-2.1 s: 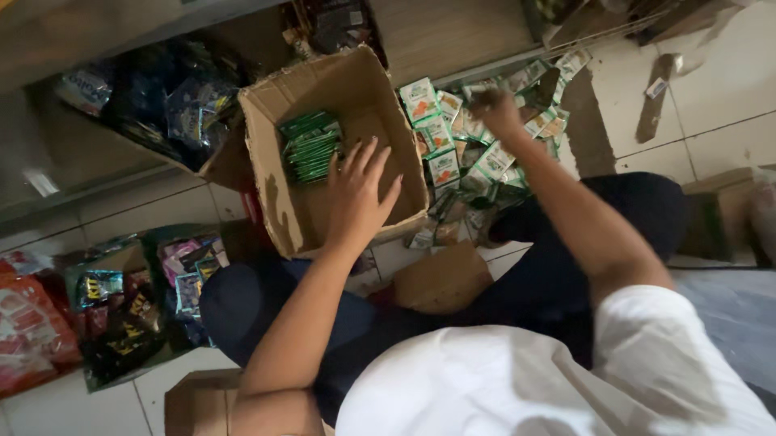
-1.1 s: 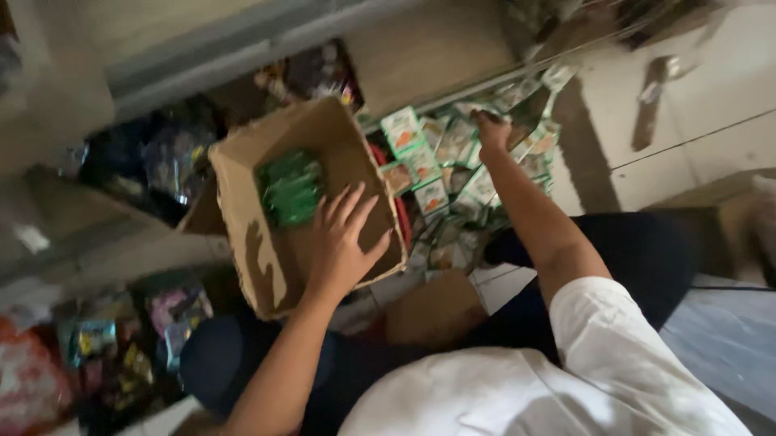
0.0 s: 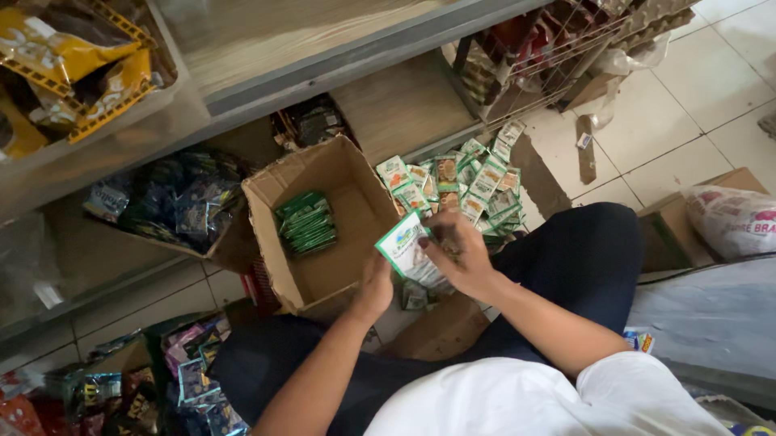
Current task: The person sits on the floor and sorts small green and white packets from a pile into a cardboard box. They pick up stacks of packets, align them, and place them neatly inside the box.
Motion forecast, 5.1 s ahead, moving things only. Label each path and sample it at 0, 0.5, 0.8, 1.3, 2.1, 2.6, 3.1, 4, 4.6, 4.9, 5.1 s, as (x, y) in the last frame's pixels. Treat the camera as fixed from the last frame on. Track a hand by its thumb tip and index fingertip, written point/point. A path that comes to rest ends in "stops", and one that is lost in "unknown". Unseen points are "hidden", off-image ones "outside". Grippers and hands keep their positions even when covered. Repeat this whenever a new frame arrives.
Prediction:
green and white garlic powder sachet strip: (409, 251) (386, 235) (409, 185) (395, 245) (403, 187) (393, 224) (402, 198) (384, 226) (484, 175) (408, 212) (375, 233)
left hand: (385, 251)/(403, 241) (381, 237)/(390, 216) (412, 237)/(408, 226) (386, 230)/(376, 225) (398, 224)/(392, 208) (371, 218)/(389, 206) (396, 231)/(371, 194) (357, 223)/(365, 202) (424, 234)/(425, 217) (347, 222)/(362, 198) (343, 226)/(367, 198)
right hand: (427, 243)/(431, 226) (407, 247)/(408, 233) (418, 196)/(432, 167) (405, 238)/(401, 214) (399, 190)/(402, 162) (424, 213)/(384, 210) (415, 209)/(410, 189) (398, 241)/(392, 200) (495, 197)/(513, 153) (433, 212)/(436, 181) (390, 247)/(388, 209)

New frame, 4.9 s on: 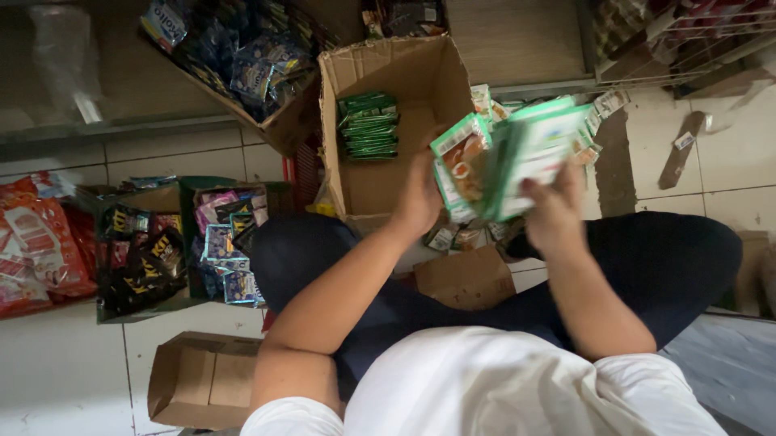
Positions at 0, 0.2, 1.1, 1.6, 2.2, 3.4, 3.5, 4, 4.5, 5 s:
green and white garlic powder sachet strip: (515, 163) (475, 174) (475, 157) (363, 173) hidden (372, 167) stops
green and white sachet strip with orange turmeric picture: (480, 99) (480, 99) (480, 99) (480, 99) (480, 99) (487, 138) (503, 131) (510, 121) (458, 123) (491, 83)
left hand: (435, 152)/(457, 131) (437, 154)/(468, 132) (437, 145)/(446, 112) (312, 92)/(304, 64) (349, 98)/(354, 80) (460, 156)/(459, 137) (465, 157)/(464, 136) (475, 180)/(451, 99) (436, 122)/(435, 104) (470, 145)/(475, 132)
right hand: (533, 173)/(546, 141) (469, 194)/(488, 153) (472, 170)/(490, 129) (378, 189)/(368, 157) (359, 181)/(344, 153) (490, 139)/(493, 134) (512, 120)/(511, 110) (540, 136)/(538, 103) (476, 120)/(494, 81) (524, 51)/(532, 19)

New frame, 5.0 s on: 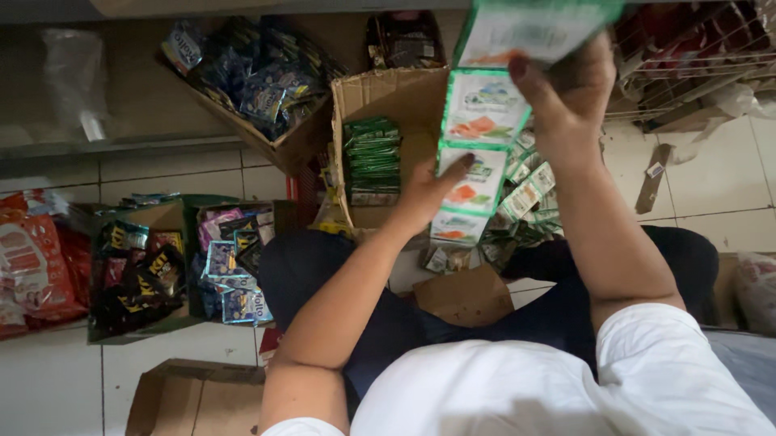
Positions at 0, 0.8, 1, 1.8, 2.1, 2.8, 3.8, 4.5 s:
green and white sachet strip with orange turmeric picture: (487, 109) (519, 117) (533, 115) (440, 133) (408, 136) hidden (413, 126) (413, 126)
green and white coriander sachet strip: (529, 194) (529, 194) (529, 194) (529, 194) (529, 194) (529, 194) (543, 170) (539, 158)
left hand: (466, 166)/(470, 154) (469, 172)/(456, 138) (444, 152)/(448, 144) (364, 121)/(388, 110) (380, 122)/(374, 102) (363, 126)/(360, 106) (458, 185)/(461, 166) (486, 194)/(465, 127)
right hand: (521, 81)/(529, 54) (548, 100)/(576, 52) (550, 112)/(574, 65) (451, 131)/(459, 101) (408, 136)/(418, 101) (399, 136)/(405, 135) (503, 191)/(512, 190) (533, 186)/(528, 157)

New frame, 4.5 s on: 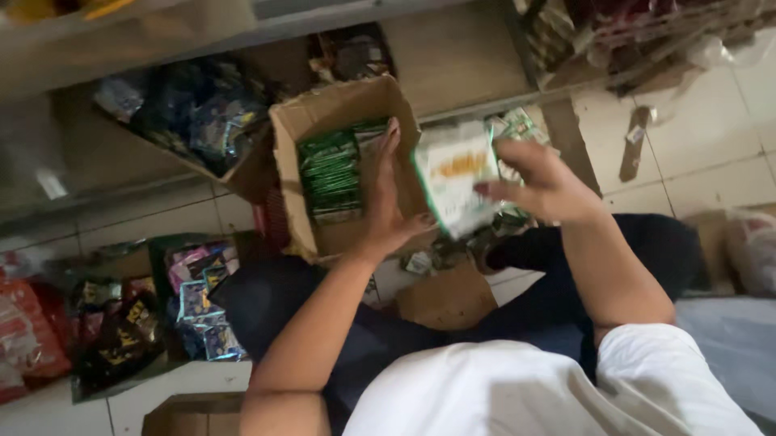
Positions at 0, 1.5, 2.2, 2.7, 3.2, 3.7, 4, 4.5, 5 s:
green and white coriander sachet strip: (458, 178) (434, 205) (409, 171) (491, 129) (524, 129) (442, 190) (429, 198) (539, 148) (507, 200)
left hand: (440, 205)/(405, 141) (412, 191)/(436, 179) (393, 185)/(388, 161) (442, 226)/(450, 203) (455, 230)/(462, 210) (380, 182)/(400, 172) (398, 189)/(395, 165) (440, 210)/(441, 190) (419, 184)/(406, 158)
right hand: (481, 192)/(472, 163) (459, 168)/(430, 160) (440, 169)/(446, 149) (481, 135)/(502, 92) (567, 105)/(591, 60) (453, 203)/(462, 153) (422, 215)/(435, 173) (543, 160)/(563, 129) (530, 224)/(539, 161)

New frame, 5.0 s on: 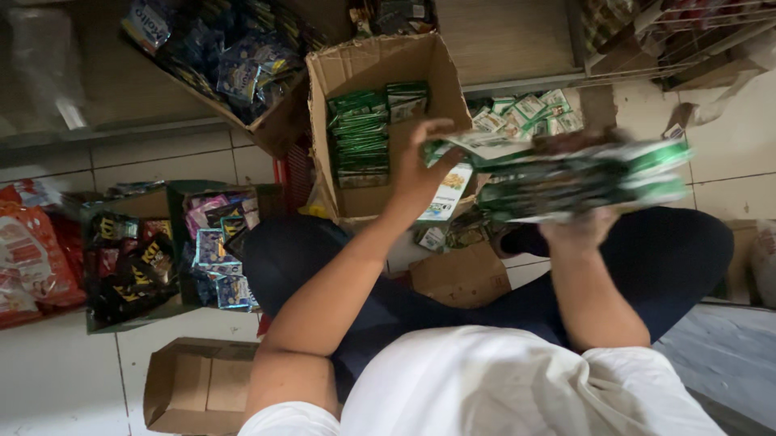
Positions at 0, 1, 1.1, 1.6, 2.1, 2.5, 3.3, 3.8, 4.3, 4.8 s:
green and white coriander sachet strip: (564, 178) (474, 147) (464, 145) (396, 105) (411, 110) (405, 109) (407, 129) stops
green and white coriander sachet strip: hidden hidden hidden hidden hidden hidden (474, 182) (537, 108) (417, 120) (459, 103)
left hand: (463, 156)/(452, 127) (432, 145)/(417, 108) (432, 151)/(415, 107) (372, 102)/(353, 88) (378, 121)/(352, 116) (390, 130)/(362, 121) (455, 163)/(445, 133) (460, 161)/(452, 131) (432, 138)/(443, 129) (422, 122)/(443, 124)
right hand: (591, 204)/(611, 138) (476, 157)/(491, 127) (456, 162)/(471, 123) (410, 136)/(415, 54) (411, 145)/(394, 108) (395, 132)/(383, 108) (474, 165)/(493, 161) (546, 105)/(564, 91) (462, 173)/(452, 128) (502, 155)/(536, 97)

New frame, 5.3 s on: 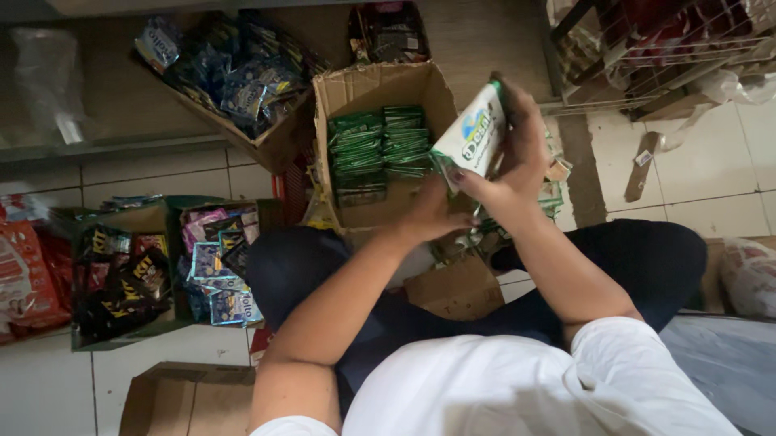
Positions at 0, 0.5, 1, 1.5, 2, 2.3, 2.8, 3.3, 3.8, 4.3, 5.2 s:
green and white coriander sachet strip: (470, 139) (411, 132) (427, 163) (446, 159) (521, 98) (523, 101) (454, 187) (465, 173) (638, 123) (467, 182) (471, 175)
left hand: (477, 221)/(475, 147) (414, 160)/(425, 146) (400, 135)/(360, 106) (432, 153)/(430, 138) (482, 192)/(482, 169) (424, 157)/(439, 152) (437, 159)/(447, 152) (440, 169)/(443, 141) (465, 183)/(464, 172) (429, 156)/(441, 141) (417, 158)/(433, 143)
right hand: (464, 168)/(514, 89) (453, 161)/(470, 98) (436, 193)/(444, 165) (450, 155)/(481, 110) (519, 101)/(550, 66) (534, 126)/(567, 76) (471, 212)/(472, 165) (464, 185)/(482, 143) (718, 133)/(674, 90) (463, 188)/(469, 165) (495, 165)/(492, 145)

